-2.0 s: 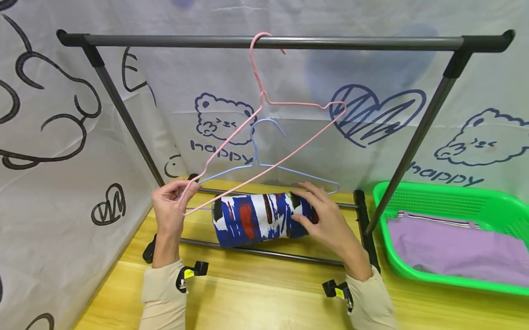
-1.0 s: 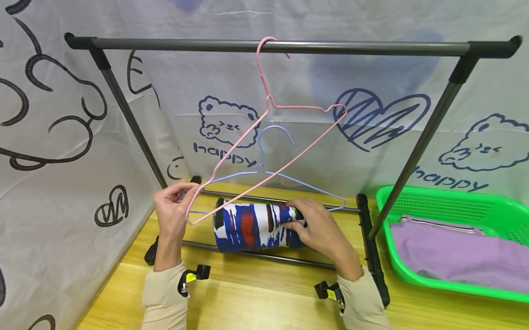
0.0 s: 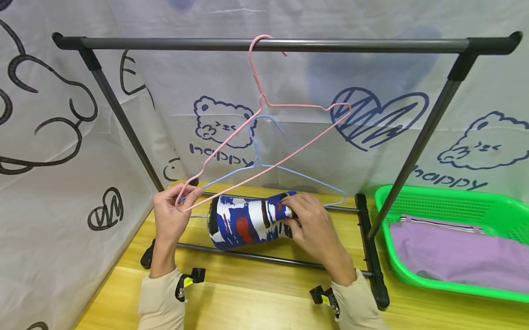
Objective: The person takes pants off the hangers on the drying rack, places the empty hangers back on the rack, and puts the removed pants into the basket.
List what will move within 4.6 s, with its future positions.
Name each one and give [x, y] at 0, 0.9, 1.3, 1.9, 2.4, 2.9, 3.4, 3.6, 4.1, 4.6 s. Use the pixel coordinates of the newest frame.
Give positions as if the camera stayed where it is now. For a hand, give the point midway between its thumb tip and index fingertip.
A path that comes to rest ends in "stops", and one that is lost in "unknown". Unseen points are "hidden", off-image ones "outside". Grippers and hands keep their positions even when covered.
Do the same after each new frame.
blue, white and red patterned pants: [253, 220] [254, 216] [260, 209] [283, 209] [294, 206] [296, 205] [294, 208] stops
light blue wire hanger: [260, 172] [272, 178] [257, 170] [224, 161] [200, 151] [178, 134] [162, 113] [159, 103] [182, 109] [176, 112]
left hand: [203, 189] [220, 192] [211, 187] [179, 187] [151, 186] [129, 185] [124, 180] [131, 177] [142, 175] [123, 176]
right hand: [281, 208] [280, 206] [293, 200] [314, 199] [324, 197] stops

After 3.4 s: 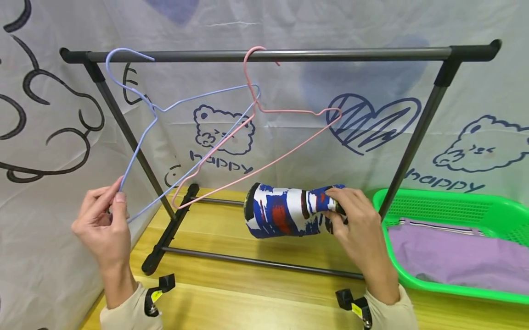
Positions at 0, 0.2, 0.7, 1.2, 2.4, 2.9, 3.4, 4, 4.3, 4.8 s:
blue, white and red patterned pants: [292, 212] [292, 212] [293, 214] [293, 214] [292, 216] [295, 225] [299, 229] [311, 234] [325, 237] [370, 230]
light blue wire hanger: [163, 121] [160, 112] [181, 117] [176, 120] [171, 117] stops
left hand: [126, 186] [133, 183] [143, 181] [125, 182] [241, 200] [278, 218] [278, 222] [285, 223] [299, 226] [338, 219]
right hand: [322, 201] [321, 201] [322, 202] [321, 202] [321, 203] [315, 208] [313, 214] [322, 229] [339, 232] [384, 225]

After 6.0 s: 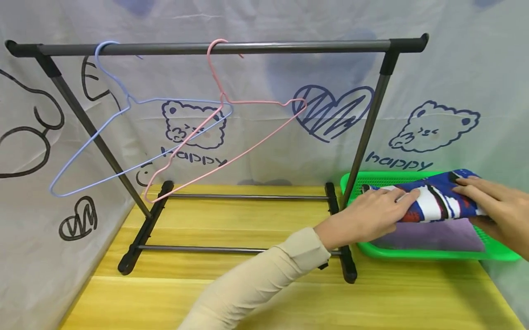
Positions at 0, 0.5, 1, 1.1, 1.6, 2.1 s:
blue, white and red patterned pants: [431, 200] [419, 196] [415, 216] [415, 216] [413, 221] [412, 223]
left hand: [400, 206] [396, 204] [397, 225] [400, 227] [395, 222] [397, 221]
right hand: [445, 200] [437, 203] [434, 218] [432, 219] [416, 212] [415, 215]

